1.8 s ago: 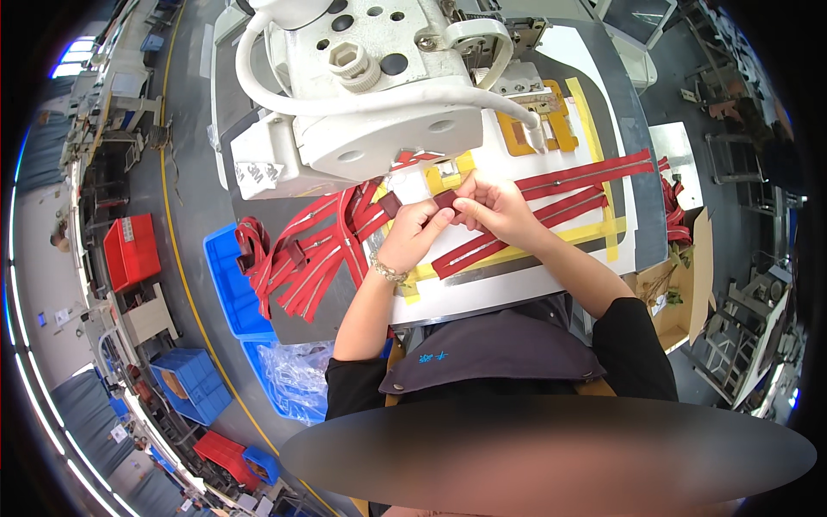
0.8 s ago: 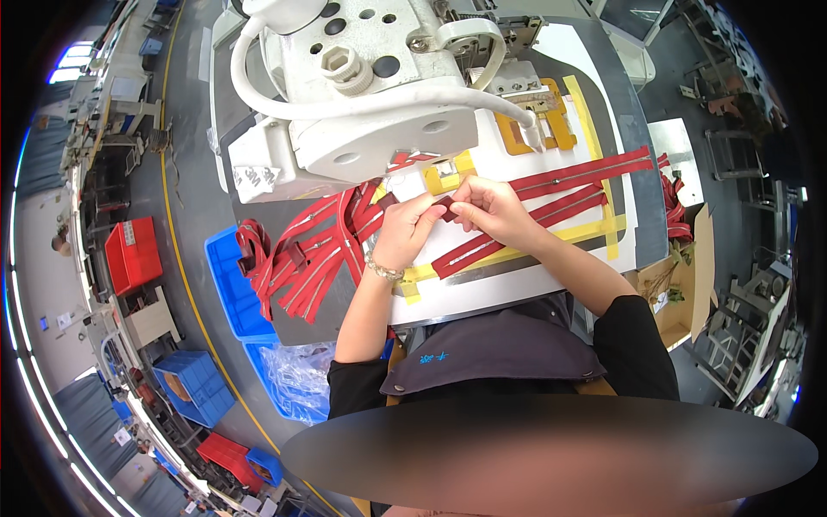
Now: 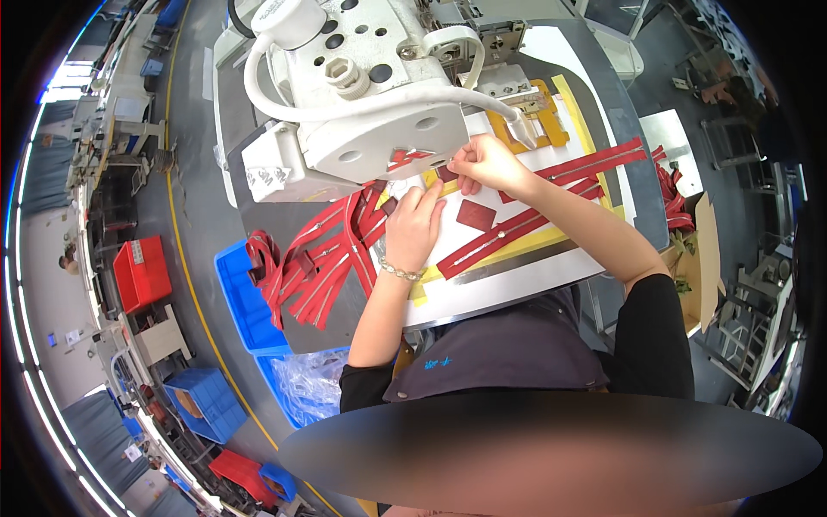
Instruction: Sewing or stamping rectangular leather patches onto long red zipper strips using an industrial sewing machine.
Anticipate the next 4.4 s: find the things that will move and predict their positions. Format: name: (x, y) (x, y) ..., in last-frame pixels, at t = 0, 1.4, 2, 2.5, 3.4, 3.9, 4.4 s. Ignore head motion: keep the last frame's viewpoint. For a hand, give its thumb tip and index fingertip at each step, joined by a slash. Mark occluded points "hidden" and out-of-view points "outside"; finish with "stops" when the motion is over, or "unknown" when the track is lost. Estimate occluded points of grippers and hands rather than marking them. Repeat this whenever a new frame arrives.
long red zipper strip: (523, 225) (523, 225) (523, 225) (523, 225) (508, 240) (526, 213) (508, 139)
left hand: (445, 203)/(441, 186) (438, 198)/(438, 181) (436, 198)/(438, 183) (438, 207)/(437, 181) (460, 269)/(453, 261) (456, 241)/(458, 229) (496, 216)/(487, 180)
right hand: (448, 164)/(459, 172) (483, 182)/(461, 171) (488, 182)/(459, 177) (500, 186)/(475, 171) (559, 222)/(562, 216) (574, 217)/(560, 205) (571, 135)/(549, 119)

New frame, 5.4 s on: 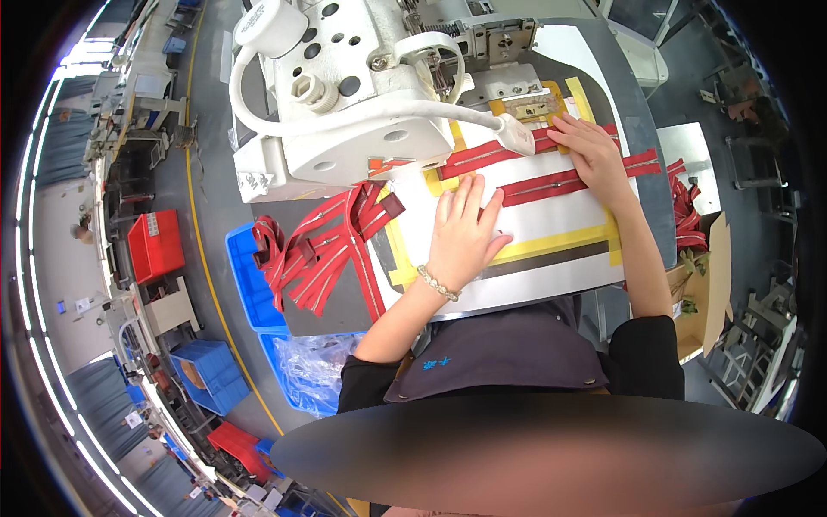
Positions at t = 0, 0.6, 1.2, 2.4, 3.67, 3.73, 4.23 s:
long red zipper strip: (532, 142) (528, 143) (531, 143) (558, 142) (589, 135) (592, 136) hidden
left hand: (509, 237)/(500, 191) (484, 242)/(479, 213) (478, 246)/(477, 222) (496, 228)/(487, 195) (472, 231)/(477, 201) (476, 230)/(480, 199) (482, 238)/(483, 206)
right hand: (575, 146)/(553, 131) (568, 149)/(553, 134) (568, 150)/(550, 134) (515, 174)/(487, 165) (513, 192)/(491, 166) (515, 190)/(492, 164) (507, 182)/(486, 163)

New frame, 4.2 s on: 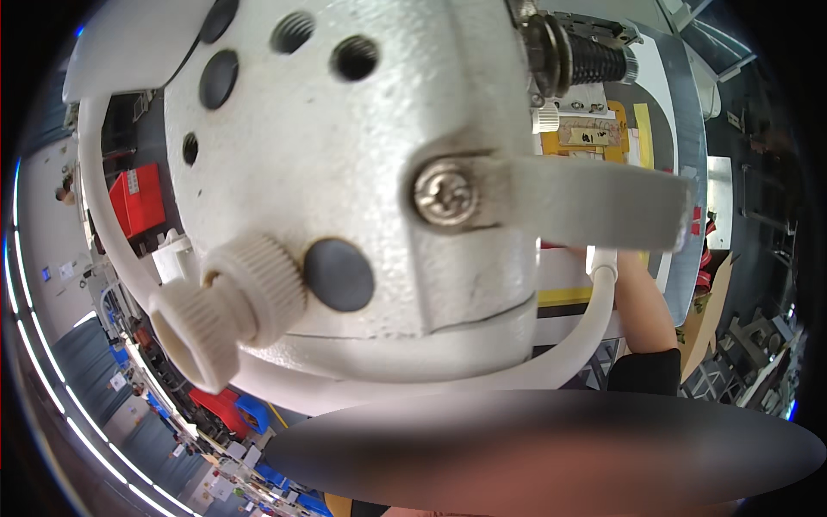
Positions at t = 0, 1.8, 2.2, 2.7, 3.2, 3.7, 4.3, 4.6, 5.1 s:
long red zipper strip: hidden (655, 186) (659, 186) (663, 190) hidden hidden hidden hidden (622, 186)
left hand: (493, 269)/(501, 236) (494, 266)/(499, 230) (489, 252)/(498, 224) (487, 257)/(501, 241) (501, 271)/(516, 249) (499, 258)/(505, 235) (534, 245)/(536, 218) (520, 244)/(521, 213) (500, 275)/(505, 242)
right hand: (537, 215)/(517, 189) (542, 207)/(518, 184) (542, 203)/(516, 184) (544, 206)/(519, 183) (549, 201)/(522, 182) (548, 199)/(519, 182) (537, 213)/(519, 184) (544, 209)/(522, 183) (540, 222)/(519, 186)

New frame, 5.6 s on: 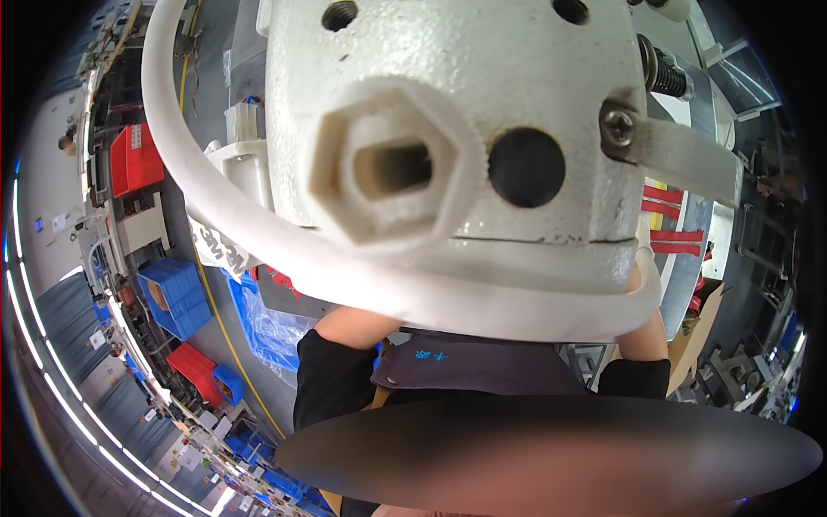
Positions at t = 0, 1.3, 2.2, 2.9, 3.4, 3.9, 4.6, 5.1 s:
long red zipper strip: (656, 200) (606, 194) (608, 190) (603, 187) (592, 181) (581, 184) (615, 185) (593, 182)
left hand: (509, 263)/(522, 232) (481, 208)/(481, 189) (478, 205)/(492, 181) (482, 200)/(501, 180) (482, 200)/(493, 177) (472, 199)/(487, 175) (452, 194)/(480, 168) (460, 206)/(485, 181)
right hand: (556, 215)/(539, 179) (533, 212)/(526, 190) (534, 211)/(524, 189) (532, 209)/(524, 187) (509, 202)/(507, 174) (508, 204)/(506, 177) (505, 212)/(506, 195) (507, 205)/(504, 178)

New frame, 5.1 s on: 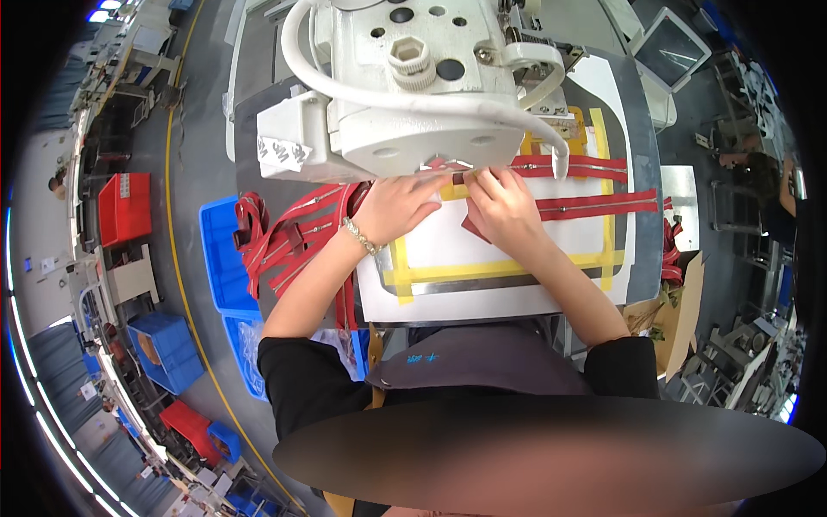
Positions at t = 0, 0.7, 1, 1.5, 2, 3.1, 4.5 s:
long red zipper strip: (543, 165) (543, 164) (543, 164) (546, 162) (546, 163) (542, 148) (543, 160)
left hand: (437, 207)/(454, 181) (440, 204)/(447, 170) (445, 203)/(455, 175) (449, 197)/(454, 173) (449, 197)/(453, 171) (434, 193)/(425, 173) (452, 202)/(424, 148)
right hand: (475, 200)/(470, 176) (476, 195)/(471, 174) (476, 197)/(471, 176) (479, 196)/(473, 173) (478, 198)/(472, 173) (471, 186)/(474, 177) (481, 199)/(484, 187)

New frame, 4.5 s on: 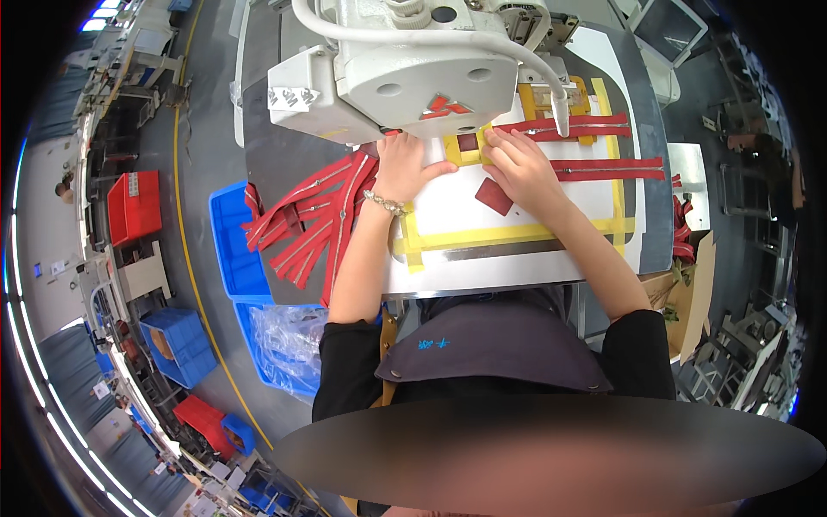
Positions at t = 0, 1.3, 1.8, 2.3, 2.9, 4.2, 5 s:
dark red leather patch: (468, 142) (468, 142) (470, 142) (472, 141) (523, 147) (466, 196) (461, 178)
long red zipper strip: (548, 128) (560, 127) (556, 130) (556, 133) (599, 150) (536, 176) (522, 188)
left hand: (460, 172)/(430, 122) (464, 171)/(440, 142) (464, 171)/(441, 145) (465, 170)/(443, 148) (466, 167)/(454, 160) (440, 172)/(465, 148) (465, 169)/(471, 161)
right hand: (489, 169)/(490, 155) (496, 130)/(507, 115) (493, 135)/(502, 143) (480, 137)/(491, 133) (528, 150)/(538, 148) (469, 204)/(471, 213) (483, 191)/(491, 181)

